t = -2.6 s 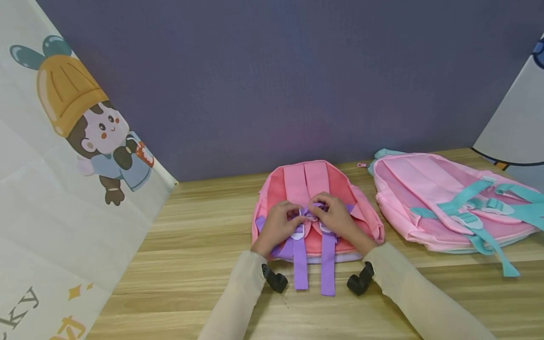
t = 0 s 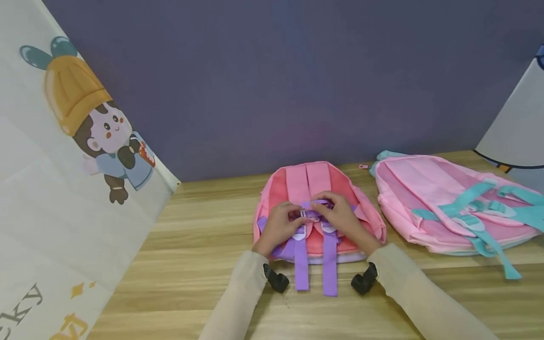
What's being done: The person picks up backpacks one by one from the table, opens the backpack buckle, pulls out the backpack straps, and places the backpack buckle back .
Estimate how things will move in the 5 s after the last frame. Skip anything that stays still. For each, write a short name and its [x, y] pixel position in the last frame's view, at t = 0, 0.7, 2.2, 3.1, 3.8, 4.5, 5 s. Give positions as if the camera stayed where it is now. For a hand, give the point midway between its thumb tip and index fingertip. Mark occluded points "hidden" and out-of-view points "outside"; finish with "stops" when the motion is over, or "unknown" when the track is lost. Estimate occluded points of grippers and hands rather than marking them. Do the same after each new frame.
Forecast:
right hand: [313, 204] [323, 193] [362, 201] [336, 199] [312, 215] stops

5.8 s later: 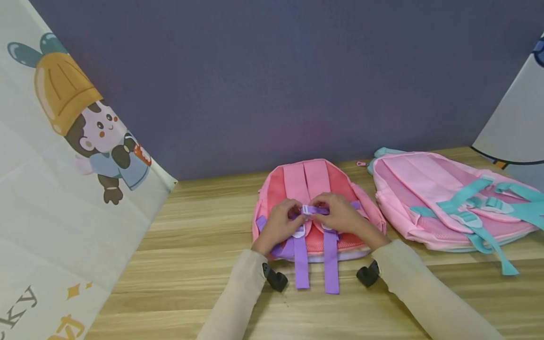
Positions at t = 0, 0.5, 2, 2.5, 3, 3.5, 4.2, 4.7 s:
right hand: [312, 214] [310, 214] [313, 211] [314, 211] [319, 208] [322, 207] [329, 206] [321, 210]

